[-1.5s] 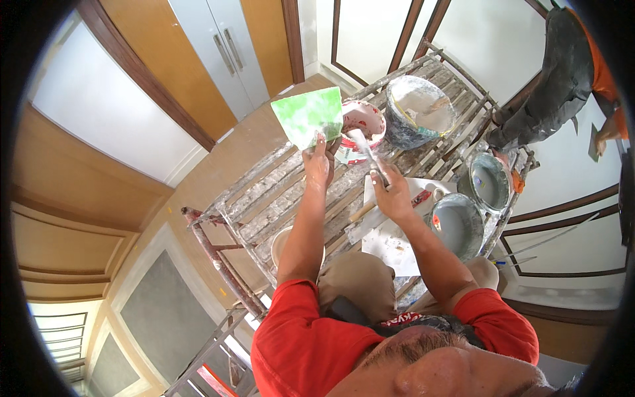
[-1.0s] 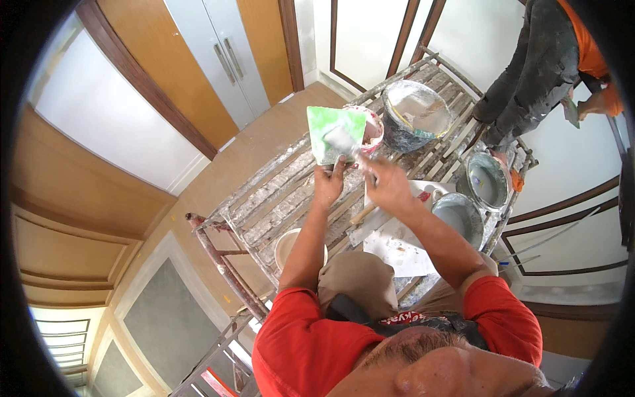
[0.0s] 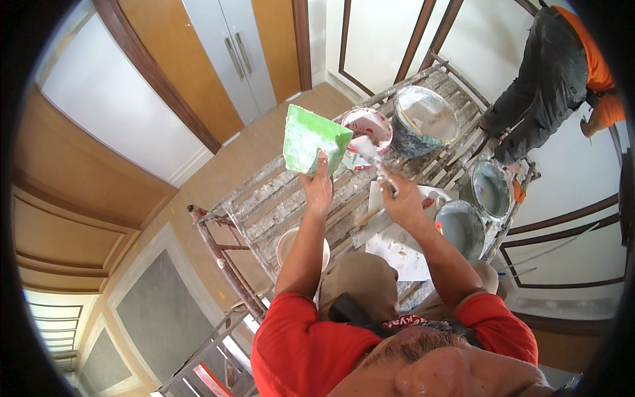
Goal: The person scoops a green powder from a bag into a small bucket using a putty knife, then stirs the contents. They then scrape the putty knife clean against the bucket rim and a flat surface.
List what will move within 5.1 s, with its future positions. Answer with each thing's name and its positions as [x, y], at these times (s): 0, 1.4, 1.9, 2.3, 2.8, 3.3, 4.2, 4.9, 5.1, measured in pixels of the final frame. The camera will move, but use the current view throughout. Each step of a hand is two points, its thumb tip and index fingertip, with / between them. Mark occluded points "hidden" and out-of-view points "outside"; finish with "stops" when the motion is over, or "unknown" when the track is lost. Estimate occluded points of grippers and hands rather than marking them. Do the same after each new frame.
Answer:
green plastic scraper: [314, 140] [328, 157] [353, 173] [312, 156] [344, 175] [349, 178] [341, 175] [322, 145] [328, 144]
metal putty knife: [372, 158] [402, 191] [405, 143] [397, 188] [402, 143] [409, 138] [379, 153] [393, 139] [395, 136]
left hand: [323, 155]/[318, 147] [334, 172]/[333, 158] [352, 188]/[348, 171] [322, 170]/[316, 158] [348, 190]/[341, 174] [352, 194]/[347, 183] [342, 191]/[343, 177] [316, 152]/[325, 144] [321, 152]/[329, 144]
right hand: [381, 180]/[381, 160] [418, 202]/[406, 191] [414, 164]/[410, 151] [414, 207]/[407, 185] [408, 168]/[405, 145] [413, 167]/[413, 142] [400, 185]/[394, 161] [403, 169]/[410, 144] [399, 167]/[407, 142]

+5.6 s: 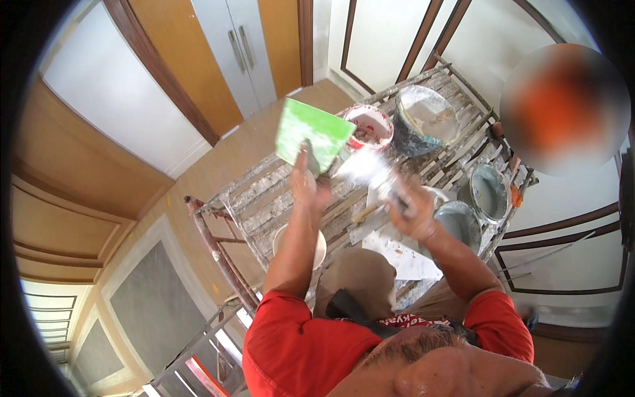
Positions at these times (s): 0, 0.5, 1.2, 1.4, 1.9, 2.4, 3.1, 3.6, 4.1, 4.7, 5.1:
green plastic scraper: [311, 135] [271, 187] [264, 187] stops
metal putty knife: [376, 177] [378, 154] [346, 196] [334, 212] [314, 188] [317, 195] [316, 227] [311, 234] [310, 238] [307, 247] [319, 220]
small red-labelled bucket with beige interior: [308, 248] [308, 248] [297, 248] [297, 230] [290, 209] [278, 207] [279, 207] [278, 215] [281, 219] [280, 227] [281, 218]
left hand: [302, 147]/[304, 138] [268, 191]/[257, 189] [283, 249]/[270, 243] [291, 224]/[275, 215] [292, 196]/[277, 190] [281, 212]/[269, 201] [274, 211]/[264, 201] [273, 221]/[263, 210] [277, 231]/[263, 219] [274, 234]/[252, 224] [284, 222]/[260, 203]
right hand: [389, 194]/[395, 169] [381, 165]/[377, 167] [358, 214]/[358, 202] [352, 220]/[342, 204] [337, 195]/[324, 183] [327, 210]/[328, 200] [325, 230]/[322, 220] [314, 236]/[319, 230] [313, 240]/[316, 238] [311, 251]/[316, 249] [322, 230]/[323, 215]

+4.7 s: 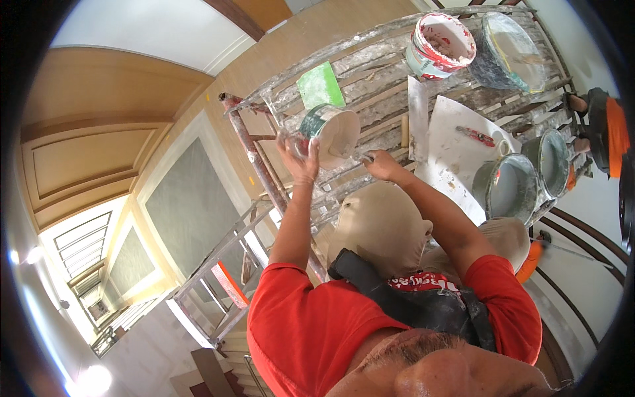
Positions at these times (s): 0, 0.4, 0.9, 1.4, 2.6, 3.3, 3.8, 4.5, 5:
metal putty knife: [356, 156] [376, 128] [366, 141] [371, 136] [450, 73] [443, 101] [370, 118] [360, 120] [357, 118]
small red-labelled bucket with beige interior: [331, 135] [334, 123] [335, 123] [338, 127] [325, 124] [327, 125] [342, 113] stops
left hand: [322, 138]/[298, 124] [336, 126]/[309, 101] [329, 138]/[310, 120] [336, 142]/[314, 117] [314, 127]/[304, 120] [308, 125]/[299, 122] [334, 116]/[318, 99] [337, 115]/[327, 93] [333, 111]/[323, 93]
right hand: [361, 161]/[366, 159] [377, 141]/[381, 124] [368, 147]/[372, 136] [371, 144]/[378, 136] [444, 87]/[448, 76] [445, 128]/[453, 110] [373, 128]/[374, 121] [366, 134]/[358, 117] [365, 135]/[355, 118]

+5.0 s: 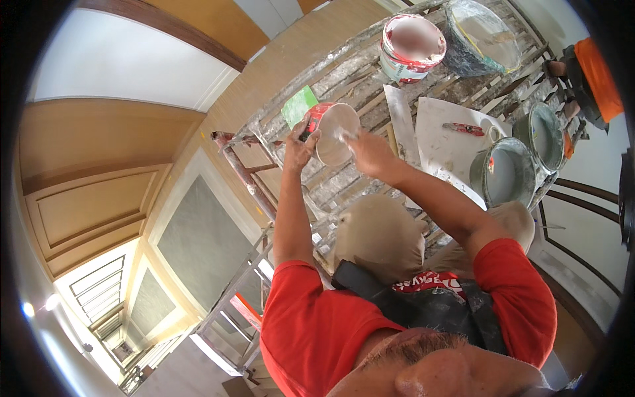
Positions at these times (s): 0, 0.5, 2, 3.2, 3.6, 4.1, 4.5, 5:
metal putty knife: [344, 136] [354, 148] [358, 150] [361, 134] [428, 65] [419, 70] [415, 101] [413, 92]
small red-labelled bucket with beige interior: [332, 132] [336, 133] [334, 133] [324, 143] [322, 144] [325, 154] [329, 155] [333, 155]
left hand: [321, 133]/[309, 116] [322, 135]/[311, 118] [322, 133]/[311, 117] [305, 144]/[296, 139] [297, 144]/[295, 141] [295, 152]/[292, 150] [297, 151]/[298, 147] [311, 149]/[305, 142]
right hand: [355, 151]/[343, 136] [362, 161]/[355, 148] [362, 159]/[361, 147] [380, 137]/[374, 145] [428, 90]/[434, 75] [423, 99]/[426, 76] [419, 117]/[418, 103] [419, 94]/[412, 89]

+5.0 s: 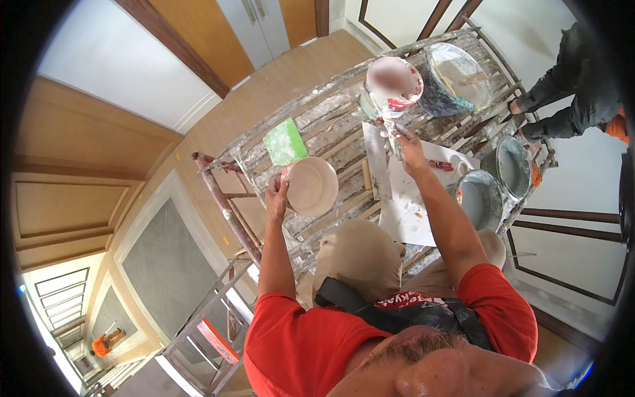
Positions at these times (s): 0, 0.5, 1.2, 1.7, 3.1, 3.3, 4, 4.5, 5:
metal putty knife: [390, 129] [354, 166] [315, 191] [333, 183] [324, 193] [337, 195] [329, 161] [336, 200] [331, 208]
small red-labelled bucket with beige interior: [309, 186] [312, 188] [320, 179] [321, 180] [327, 176] [328, 178] [320, 184] stops
left hand: [288, 178]/[283, 172] [287, 177]/[281, 171] [303, 168]/[296, 163] [309, 166]/[300, 159] [320, 159]/[312, 154] [323, 159]/[314, 155] [315, 158]/[312, 154] [314, 166]/[304, 161] [304, 173]/[297, 166]
right hand: [395, 131]/[388, 126] [370, 175]/[364, 158] [322, 202]/[321, 195] [341, 193]/[340, 187] [340, 213]/[332, 199] [355, 212]/[349, 201] [354, 169]/[339, 158] [349, 211]/[347, 199] [330, 210]/[330, 209]

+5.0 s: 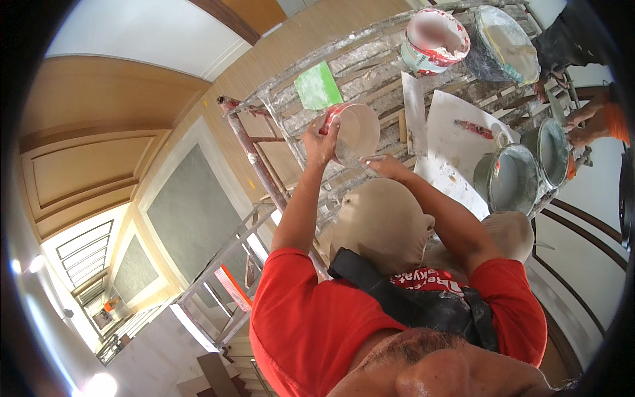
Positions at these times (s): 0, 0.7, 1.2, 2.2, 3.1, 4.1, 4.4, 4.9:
metal putty knife: [361, 160] [367, 140] [378, 115] [362, 154] [361, 147] [449, 71] [452, 86] [443, 54]
small red-labelled bucket with beige interior: [350, 133] [341, 138] [353, 128] [341, 121] [339, 117] [333, 118] stops
left hand: [335, 120]/[328, 113] [302, 125]/[296, 126] [340, 118]/[332, 115] [338, 125]/[323, 114] [333, 120]/[318, 107] [317, 123]/[310, 117] [318, 121]/[311, 116] [316, 127]/[310, 122]
right hand: [361, 161]/[361, 161] [378, 152]/[379, 150] [391, 128]/[379, 113] [365, 154]/[365, 153] [366, 147]/[367, 147] [446, 94]/[454, 79] [446, 104]/[447, 99] [438, 76]/[451, 64]

